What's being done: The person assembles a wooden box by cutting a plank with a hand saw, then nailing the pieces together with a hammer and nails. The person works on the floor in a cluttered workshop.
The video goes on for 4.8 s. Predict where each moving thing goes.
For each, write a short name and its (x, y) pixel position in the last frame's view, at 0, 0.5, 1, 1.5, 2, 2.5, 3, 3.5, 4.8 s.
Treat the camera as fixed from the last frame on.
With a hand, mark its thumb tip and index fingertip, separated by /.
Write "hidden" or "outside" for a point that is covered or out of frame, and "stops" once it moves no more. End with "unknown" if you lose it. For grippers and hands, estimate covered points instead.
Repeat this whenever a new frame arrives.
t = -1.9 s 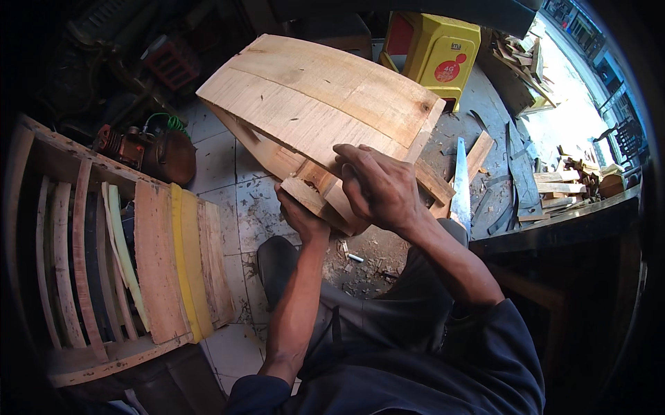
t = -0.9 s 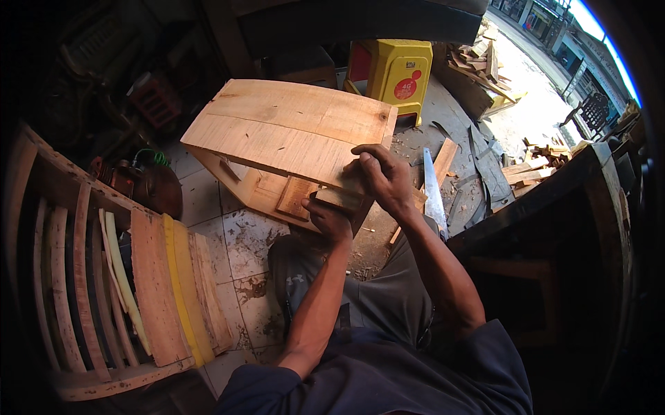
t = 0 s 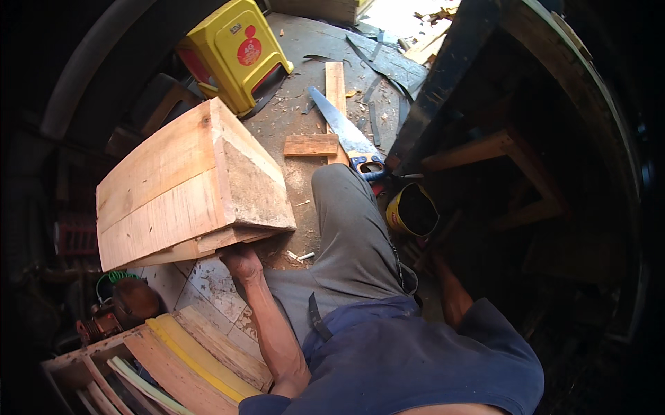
wooden box: (192, 187) (175, 207) (178, 203) (179, 193) (179, 195) (180, 191) (179, 194) (183, 191) (181, 197)
wooden support board: (226, 240) (250, 217) (271, 192) (266, 185) (260, 183) (263, 181) (263, 181) (267, 181) (265, 201)
claw hammer: (428, 247) (456, 207) (286, 248) (301, 231) (319, 201) (282, 220) (291, 211) (293, 216) (294, 171)
left hand: (214, 255)/(213, 225) (235, 238)/(240, 228) (247, 220)/(253, 212) (248, 216)/(252, 203) (247, 215)/(251, 203) (254, 215)/(249, 202) (249, 213)/(250, 199) (254, 209)/(254, 199) (248, 210)/(248, 197)
right hand: (423, 254)/(428, 252) (443, 217)/(444, 219) (324, 270)/(326, 246) (340, 227)/(334, 223) (346, 196)/(341, 189) (314, 222)/(310, 215) (323, 210)/(319, 205) (324, 214)/(320, 206) (322, 223)/(326, 197)

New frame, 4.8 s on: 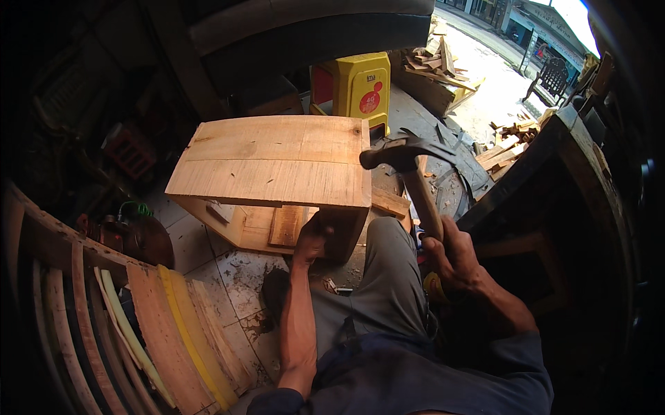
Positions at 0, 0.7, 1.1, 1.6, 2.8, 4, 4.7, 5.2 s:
wooden box: (275, 182) (273, 177) (274, 171) (290, 174) (278, 182) stops
wooden support board: (341, 224) (335, 225) hidden hidden (334, 199) stops
claw hammer: (421, 197) (408, 213) (438, 296) (429, 347) (426, 340) stops
red-handled try square: hidden hidden (422, 256) (422, 256) (422, 256) (399, 238) stops
left hand: (330, 222)/(333, 213) (330, 223)/(332, 217) (311, 198)/(315, 200) (295, 200)/(301, 184) (266, 189)/(267, 174) (294, 248)/(292, 248) (321, 301)/(317, 287) (328, 301)/(324, 287)
right hand: (422, 241)/(428, 225) (421, 243)/(434, 235) (431, 304)/(435, 306) (425, 351)/(429, 353) (461, 294)/(460, 294) (400, 246)/(406, 238) (409, 242)/(411, 240) (403, 270)/(405, 269)

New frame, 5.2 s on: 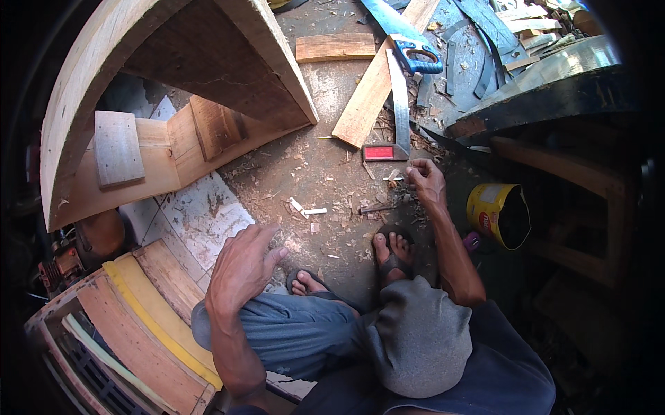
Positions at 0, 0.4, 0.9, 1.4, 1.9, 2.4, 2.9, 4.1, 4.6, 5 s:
left hand: (281, 252)/(273, 227) (274, 258)/(267, 233) (271, 254)/(265, 231) (269, 248)/(265, 226) (266, 250)/(262, 228) (263, 251)/(259, 230) (263, 249)/(258, 228) (269, 254)/(263, 233) stops
right hand: (408, 167)/(410, 164) (511, 189)/(513, 183) (491, 201)/(495, 195) (498, 227)/(498, 222) (491, 205)/(488, 207) (502, 211)/(501, 205) (485, 204)/(486, 201) (496, 208)/(491, 205) (487, 214)/(485, 213) (483, 208)/(483, 204)

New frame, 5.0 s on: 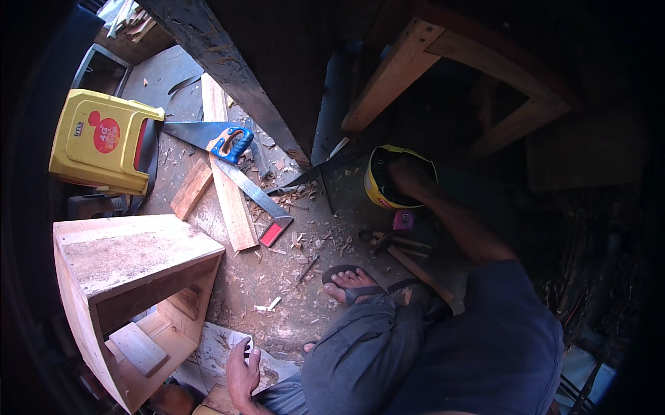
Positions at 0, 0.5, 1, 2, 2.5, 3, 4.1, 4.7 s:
small bunch of nails: hidden hidden hidden hidden hidden (424, 184) hidden (73, 316)
left hand: (256, 353)/(246, 341) (255, 353)/(246, 341) (256, 352)/(247, 341) (256, 353)/(246, 341) (256, 357)/(246, 346) (260, 344)/(247, 330) (269, 332)/(257, 321) (279, 298)/(269, 290)
right hand: (394, 179)/(393, 176) (388, 174)/(389, 171) (388, 175)/(391, 171) (392, 170)/(394, 169) (390, 165)/(393, 165) (417, 165)/(411, 173) (396, 140)/(400, 135) (58, 309)/(66, 292)

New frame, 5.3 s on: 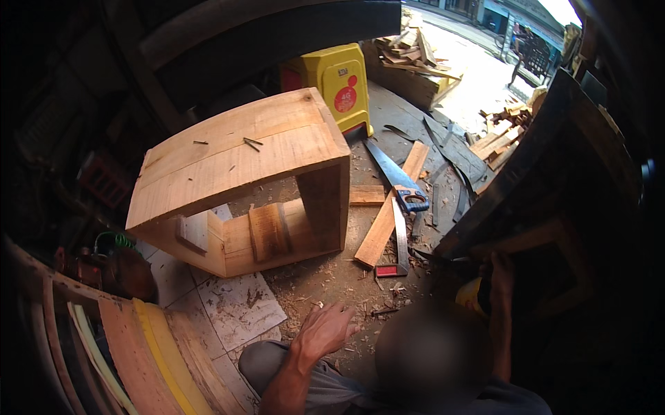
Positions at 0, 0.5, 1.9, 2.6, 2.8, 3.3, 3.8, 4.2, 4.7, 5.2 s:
claw hammer: (441, 358) (441, 358) hidden (448, 313) (442, 222) (350, 102) (365, 50) (346, 47) (485, 38) (371, 145)
steel nail: hidden hidden (360, 274) (312, 148) stops
left hand: (356, 329)/(349, 313) (335, 336)/(334, 318) (365, 281)/(361, 264) (313, 135)/(310, 135) (313, 136)/(310, 134) (318, 137)/(314, 135) (268, 122)/(249, 102) (255, 132)/(240, 121) (256, 134)/(242, 122) (262, 130)/(247, 118)
right hand: (492, 248)/(487, 248) (482, 297)/(480, 296) (407, 293)/(404, 286) (444, 328)/(449, 313) (449, 250)/(450, 219) (389, 139)/(373, 100) (421, 102)/(407, 61) (414, 96)/(399, 64) (490, 25)/(471, 6) (417, 172)/(407, 135)

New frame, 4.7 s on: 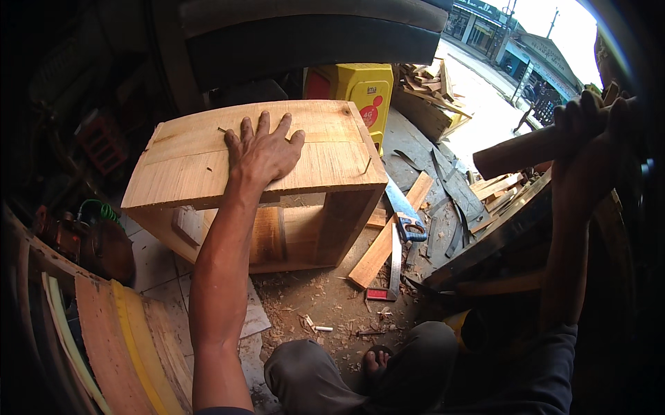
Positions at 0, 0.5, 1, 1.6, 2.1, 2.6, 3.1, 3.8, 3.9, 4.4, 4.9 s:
wooden box: (262, 182) (261, 180) (252, 188) (255, 184) (262, 183) (262, 186) (262, 186) (262, 186) (262, 186) (262, 186) (291, 179)
claw hammer: (566, 140) (434, 185) (553, 115) (520, 130) (444, 138) (452, 211) (454, 222) (423, 208) (413, 173) (392, 134) (433, 108)
small bunch of nails: hidden hidden hidden hidden hidden (298, 144) (279, 149) stops
steel nail: hidden hidden hidden hidden hidden (303, 147) (285, 113) (342, 160) (342, 160) (341, 160) (376, 158)
left hand: (297, 134)/(281, 117) (305, 132)/(289, 114) (294, 132)/(279, 115) (301, 132)/(286, 115) (304, 131)/(289, 114) (296, 146)/(290, 134) (299, 116)/(291, 120) (349, 146)/(336, 147) (353, 146)/(341, 149) (354, 150)/(338, 155) (308, 129)/(273, 114)
right hand: (565, 121)/(553, 96) (453, 216)/(453, 180) (479, 172)/(477, 142) (467, 178)/(472, 144) (438, 190)/(436, 163) (443, 226)/(435, 220) (446, 237)/(441, 233) (416, 232)/(415, 213) (422, 201)/(422, 172) (420, 145)/(411, 121) (441, 126)/(429, 89)

